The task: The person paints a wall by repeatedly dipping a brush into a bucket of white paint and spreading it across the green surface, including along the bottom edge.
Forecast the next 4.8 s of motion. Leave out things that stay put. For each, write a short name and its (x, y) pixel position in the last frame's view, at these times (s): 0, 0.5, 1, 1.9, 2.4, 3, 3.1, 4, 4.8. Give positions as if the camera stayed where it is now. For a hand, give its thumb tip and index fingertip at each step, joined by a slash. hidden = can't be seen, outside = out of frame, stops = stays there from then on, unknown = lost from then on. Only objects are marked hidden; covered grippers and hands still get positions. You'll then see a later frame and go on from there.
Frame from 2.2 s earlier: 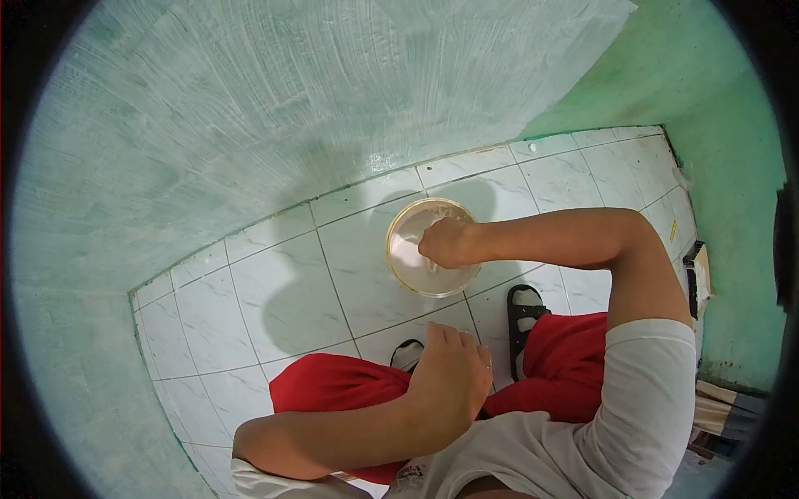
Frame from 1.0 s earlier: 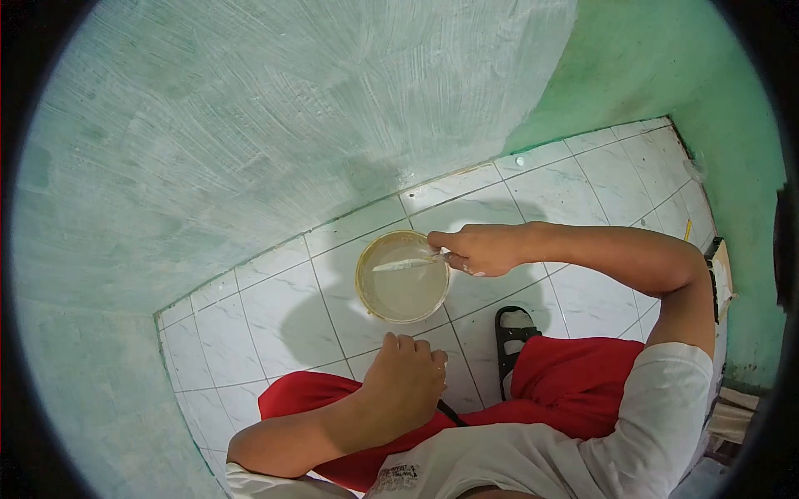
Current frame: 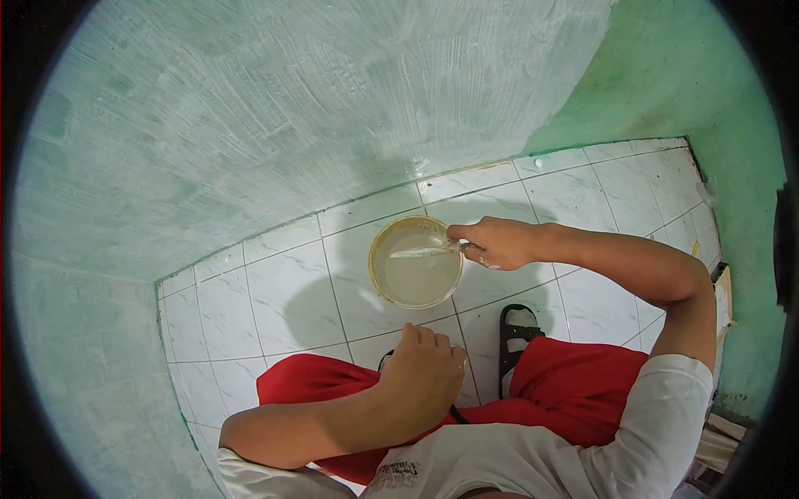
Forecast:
wide paint brush: (437, 251) (443, 251) (442, 261) (454, 243) outside (610, 6) (603, 30) hidden (574, 88)
left hand: (451, 384)/(441, 360) (453, 394)/(442, 371) (458, 398)/(447, 377) (448, 386)/(439, 356) (458, 361)/(443, 331) (457, 339)/(435, 317) (458, 340)/(437, 317) (475, 325)/(456, 302) (459, 332)/(439, 308)
right hand: (465, 250)/(453, 242) (475, 253)/(462, 247) (485, 275)/(467, 262) (504, 259)/(482, 252) (638, 16)/outside (612, 39)/(615, 31) (605, 64)/(609, 55) unknown

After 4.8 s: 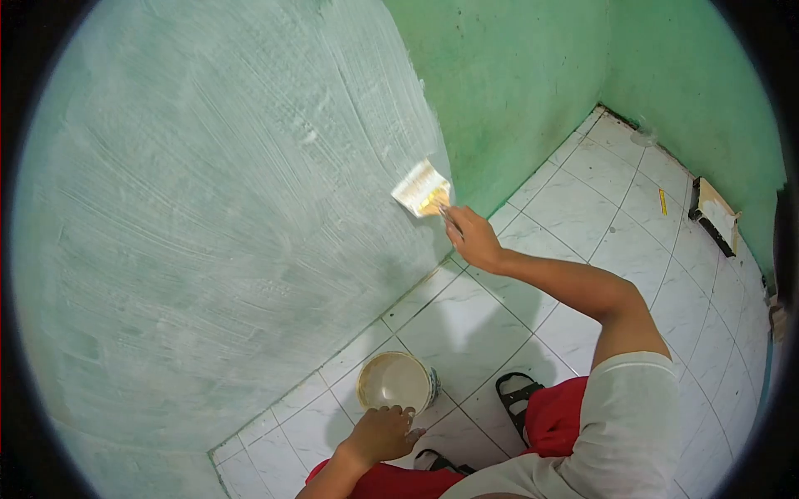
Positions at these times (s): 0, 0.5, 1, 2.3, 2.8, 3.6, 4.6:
wide paint brush: (431, 197) (396, 76) hidden hidden (323, 12) hidden (429, 166)
right hand: (449, 225)/(445, 209) (424, 53)/(424, 58) unknown

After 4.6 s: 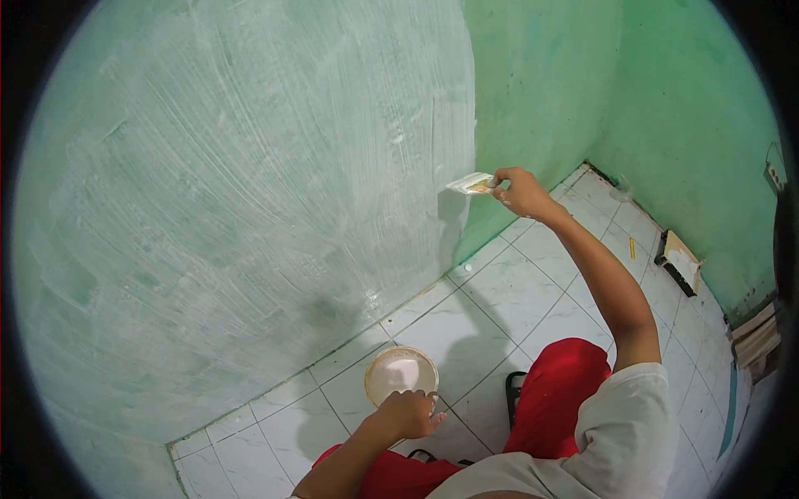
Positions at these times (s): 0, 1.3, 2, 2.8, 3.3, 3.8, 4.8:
wide paint brush: (477, 186) (462, 249) (453, 192) (450, 308) (508, 291) (503, 297) (494, 308)
small paint bucket with yellow rim: (401, 379) (401, 379) (401, 379) (403, 378) (463, 337) (482, 320) (482, 320)
right hand: (494, 189)/(495, 181) (469, 266)/(469, 259) (469, 203)/(471, 197) (476, 309)/(464, 303) (530, 291)/(518, 290) (502, 316)/(497, 317) (514, 299)/(505, 298)

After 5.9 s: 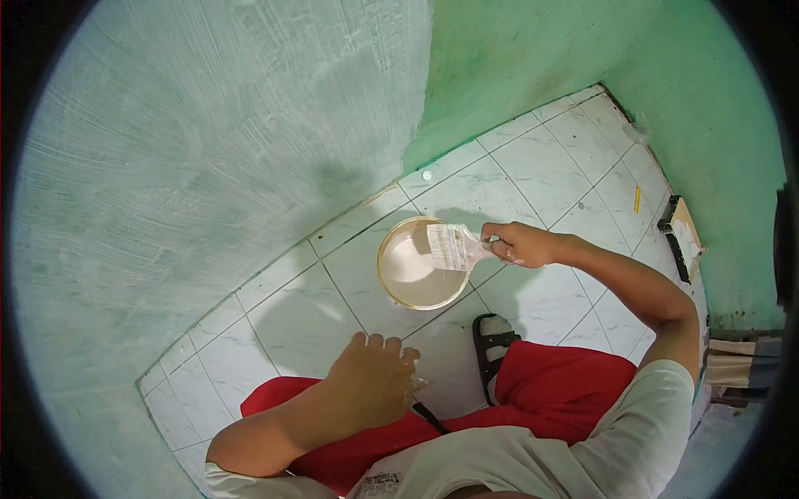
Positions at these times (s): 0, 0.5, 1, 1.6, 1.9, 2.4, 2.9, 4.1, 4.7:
wide paint brush: (464, 248) (469, 247) (465, 249) (450, 244) (457, 238) (467, 228) (459, 237) (425, 181) (440, 113)
left hand: (421, 384)/(407, 358) (438, 367)/(417, 343) (432, 356)/(413, 334) (421, 355)/(407, 332) (420, 356)/(404, 333) (424, 355)/(406, 332) (424, 355)/(406, 332) (395, 354)/(384, 330) (398, 359)/(386, 333)
right hand: (500, 249)/(491, 248) (500, 247)/(492, 245) (497, 248)/(487, 250) (476, 255)/(479, 262) (478, 250)/(480, 262) (492, 233)/(501, 242) (489, 240)/(495, 244) (428, 193)/(438, 194) (451, 130)/(462, 134)

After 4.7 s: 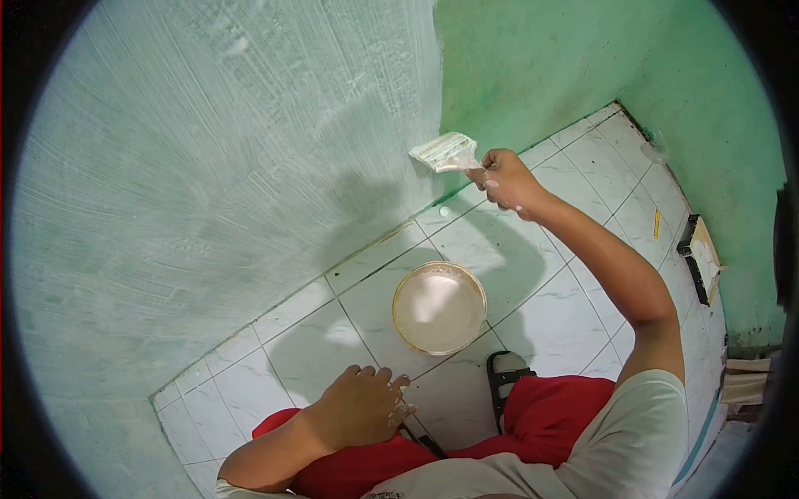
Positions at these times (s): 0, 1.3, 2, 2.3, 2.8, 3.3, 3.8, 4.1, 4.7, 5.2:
wide paint brush: (454, 156) (435, 209) (447, 204) (464, 200) (438, 216) (443, 214) (463, 202) (464, 203) (468, 193) (467, 197)
left hand: (408, 411)/(398, 385) (400, 403)/(393, 377) (403, 402)/(396, 376) (407, 401)/(396, 377) (403, 398)/(397, 373) (404, 400)/(397, 374) (408, 407)/(396, 381) (413, 417)/(396, 391) (423, 425)/(396, 403) (420, 423)/(398, 399)
right hand: (466, 175)/(479, 177) (441, 219)/(449, 226) (454, 205)/(460, 213) (473, 209)/(478, 216) (437, 220)/(445, 227) (446, 220)/(454, 228) (465, 210)/(475, 216) (468, 207)/(474, 212) (474, 201)/(482, 210) (472, 199)/(478, 207)

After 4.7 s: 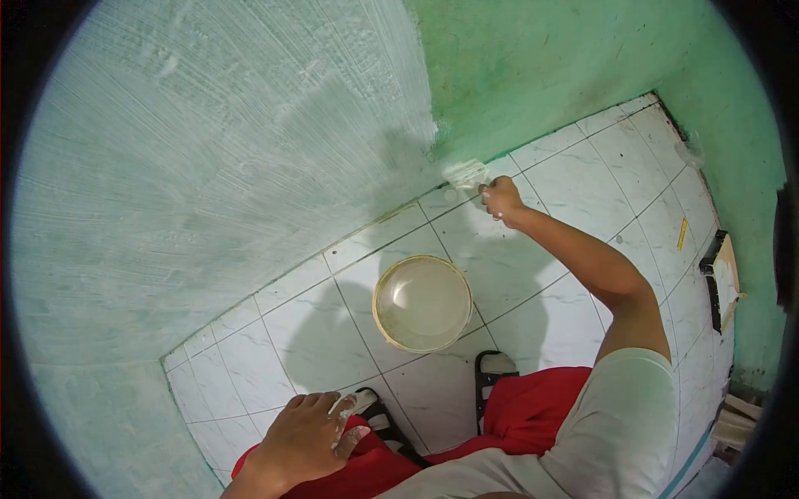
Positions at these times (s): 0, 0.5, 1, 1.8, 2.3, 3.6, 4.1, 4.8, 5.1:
wide paint brush: (472, 180) (471, 184) (480, 144) (466, 110) (447, 184) outside (462, 83) (456, 100) outside
left hand: (366, 433)/(349, 403) (364, 430)/(352, 400) (361, 418)/(348, 390) (355, 422)/(346, 387) (348, 426)/(338, 397) (359, 411)/(355, 376) (361, 407)/(345, 384) (362, 415)/(351, 383) (364, 413)/(357, 376)
right hand: (478, 188)/(486, 199) (476, 187)/(483, 196) (491, 163)/(501, 172) (489, 134)/(500, 141) (457, 193)/(463, 180) outside (469, 132)/(470, 109) (481, 104)/(482, 97) outside

